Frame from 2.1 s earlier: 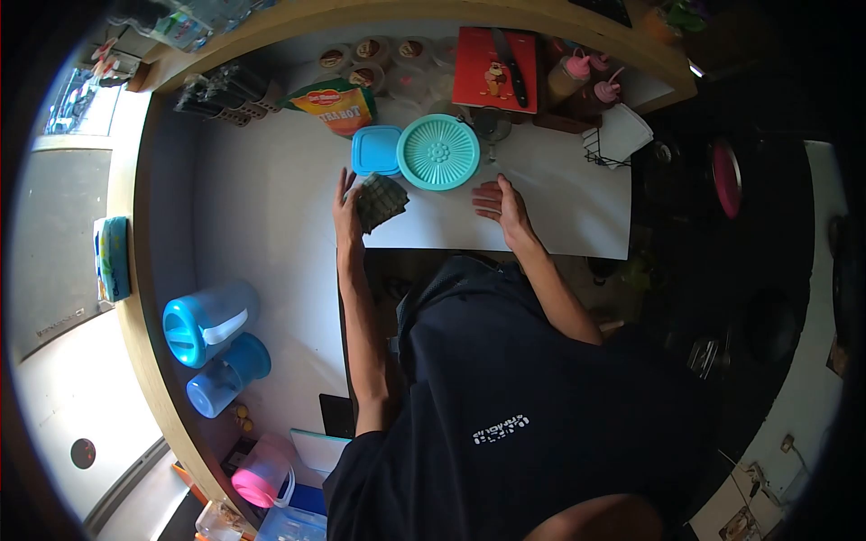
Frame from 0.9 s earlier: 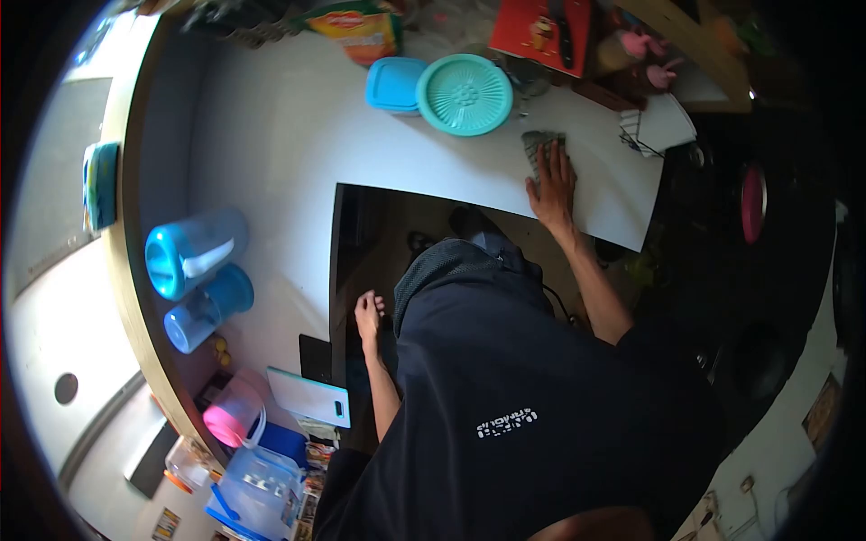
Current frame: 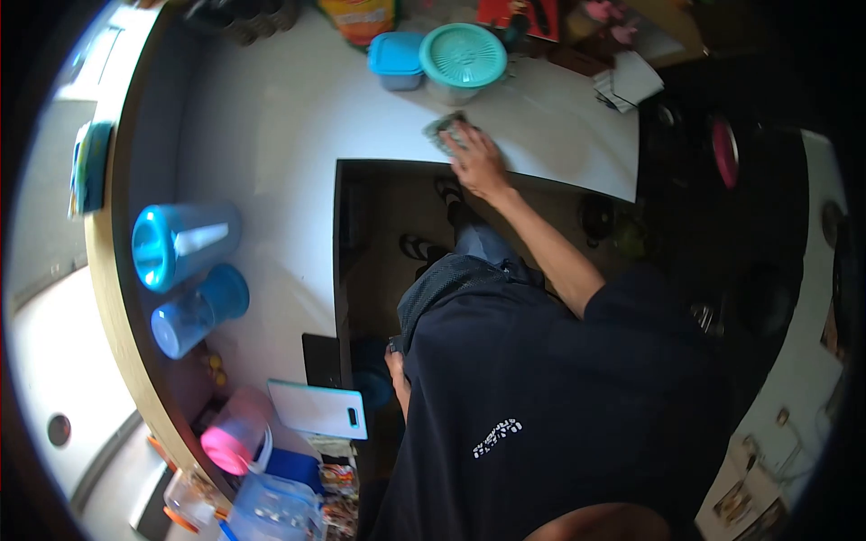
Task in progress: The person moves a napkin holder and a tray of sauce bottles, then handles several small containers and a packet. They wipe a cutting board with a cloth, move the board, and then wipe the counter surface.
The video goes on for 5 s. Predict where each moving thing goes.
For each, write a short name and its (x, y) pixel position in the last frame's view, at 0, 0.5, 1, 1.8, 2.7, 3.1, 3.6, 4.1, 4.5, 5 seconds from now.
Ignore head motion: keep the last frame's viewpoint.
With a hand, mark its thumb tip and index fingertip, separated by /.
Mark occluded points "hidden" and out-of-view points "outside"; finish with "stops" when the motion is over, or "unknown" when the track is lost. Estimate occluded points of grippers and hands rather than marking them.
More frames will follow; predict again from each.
green checked cloth: (448, 131) (561, 114) (539, 98) (564, 137) (389, 153) (307, 128) (269, 269) (285, 305) (287, 294) (287, 294)
left hand: (393, 338)/(396, 336) (399, 290)/(402, 288) (438, 252)/(438, 251) (442, 267)/(442, 265) (450, 315)/(449, 313) (405, 336)/(407, 331) (435, 314)/(436, 310) (402, 330)/(399, 327) (372, 393)/(367, 392) (356, 435)/(359, 429)
right hand: (454, 157)/(444, 132) (550, 123)/(564, 107) (550, 120)/(548, 97) (568, 159)/(561, 139) (414, 171)/(383, 168) (311, 157)/(288, 142) (288, 282)/(262, 287) (286, 308)/(267, 307) (277, 314)/(273, 308) (346, 400)/(352, 389)

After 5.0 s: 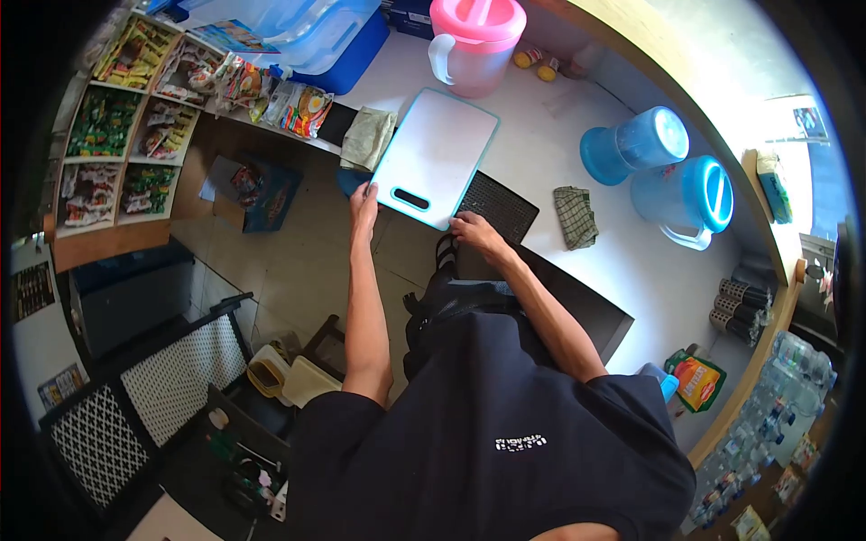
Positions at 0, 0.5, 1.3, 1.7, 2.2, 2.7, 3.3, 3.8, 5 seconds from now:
white cutting board with blue rim: (434, 157) (455, 172) (555, 335) (495, 298) (446, 181) (466, 172) (466, 172) (473, 181) (465, 184)
pale beige cloth: (367, 139) (367, 139) (367, 139) (367, 139) (367, 139) (372, 138) (472, 210) (551, 260) (523, 236)
left hand: (373, 182)/(370, 183) (423, 226)/(420, 212) (482, 313)/(494, 293) (436, 279)/(447, 259) (417, 219)/(425, 211) (353, 150)/(355, 161) (438, 210)/(443, 203) (422, 218)/(417, 216) (407, 191)/(408, 177)
right hand: (451, 219)/(450, 222) (495, 222)/(492, 213) (527, 352)/(526, 332) (494, 305)/(487, 297) (478, 235)/(486, 231) (507, 233)/(509, 235) (483, 215)/(471, 203) (555, 265)/(556, 256) (530, 258)/(525, 226)

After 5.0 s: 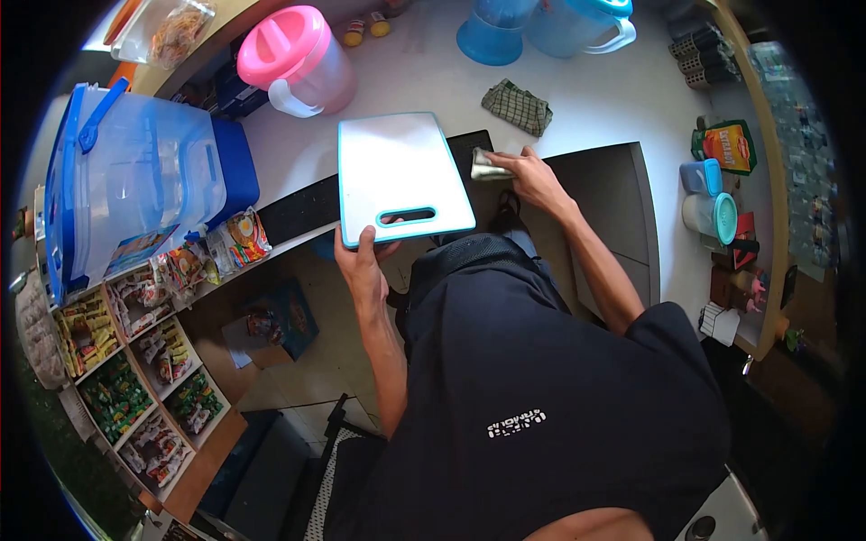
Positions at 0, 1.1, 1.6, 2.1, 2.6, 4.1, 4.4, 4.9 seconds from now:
white cutting board with blue rim: (402, 176) (366, 193) (361, 185) (366, 209) (367, 206) (375, 189) (396, 214) (340, 216)
pale beige cloth: (492, 164) (414, 195) (404, 145) (375, 136) (363, 169) (455, 173) (499, 169) (475, 165)
left hand: (370, 223)/(361, 210) (362, 231)/(361, 228) (356, 228)/(354, 223) (363, 235)/(351, 225) (361, 242)/(348, 224) (357, 239)/(354, 225) (402, 255)/(423, 230) (323, 288)/(313, 274)
right hand: (516, 174)/(487, 154) (424, 195)/(391, 141) (412, 168)/(405, 134) (405, 164)/(375, 123) (408, 190)/(361, 169) (485, 200)/(458, 175) (506, 195)/(499, 171) (492, 174)/(487, 163)

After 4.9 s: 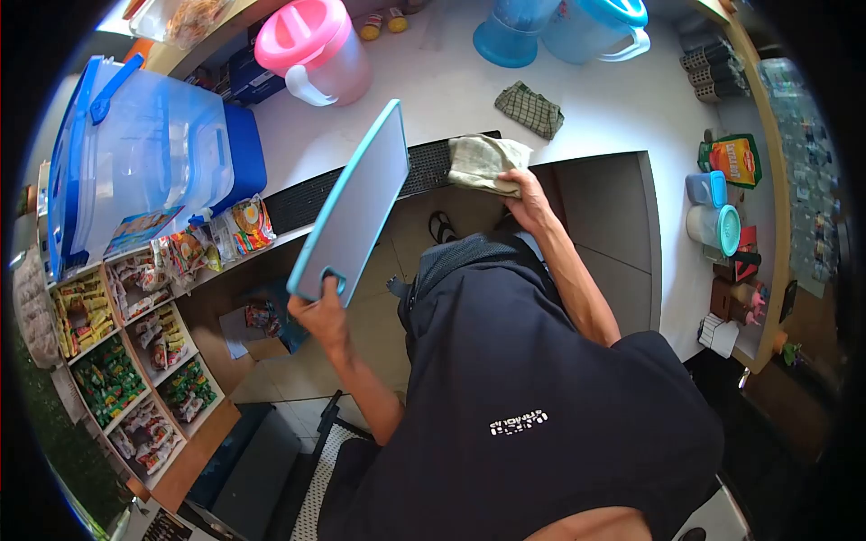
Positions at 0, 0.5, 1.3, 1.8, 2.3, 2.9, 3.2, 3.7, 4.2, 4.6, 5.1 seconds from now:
white cutting board with blue rim: (353, 203) (314, 286) (495, 192) (673, 311) (702, 397) (716, 368) (717, 366) (726, 359) (722, 353) stops
pale beige cloth: (486, 164) (365, 167) stops
left hand: (328, 277)/(319, 263) (276, 350)/(267, 341) (426, 186)/(430, 177) (656, 305)/(656, 288) (691, 334)/(682, 334) (680, 265)/(674, 262) (677, 268)/(673, 267) (680, 261)/(675, 259) (664, 255)/(659, 252) (628, 242)/(628, 240) (549, 204)/(555, 199)
right hand: (503, 173)/(498, 163) (373, 160)/(370, 159) (584, 206)/(571, 198) (664, 345)/(665, 334) (695, 405)/(696, 407) (713, 373)/(717, 374) (714, 371)/(718, 373) (726, 361)/(725, 363) (737, 346)/(732, 352) (739, 358)/(735, 352) (674, 216)/(662, 222)

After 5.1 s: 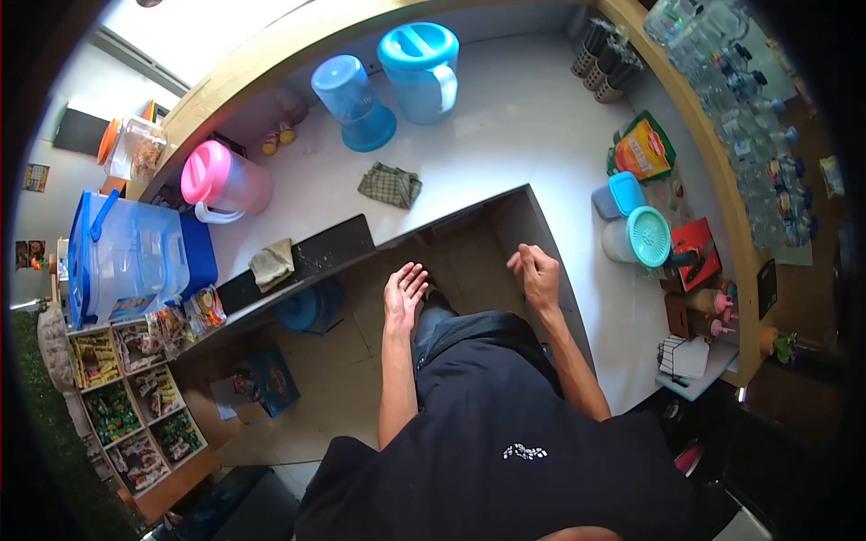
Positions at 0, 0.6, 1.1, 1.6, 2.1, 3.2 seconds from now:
blue lidded pitcher: (419, 70) (419, 70) (435, 71) (551, 64) (596, 67) (568, 60)
left hand: (397, 270)/(411, 264) (352, 174)/(369, 169) (399, 146)/(410, 147) (544, 80)/(525, 84) (616, 97)/(599, 89) (317, 104)/(333, 117)
right hand: (519, 248)/(515, 258) (432, 79)/(469, 69) (462, 64)/(483, 55) (583, 80)/(589, 75) (608, 84)/(619, 88) (354, 127)/(363, 77)

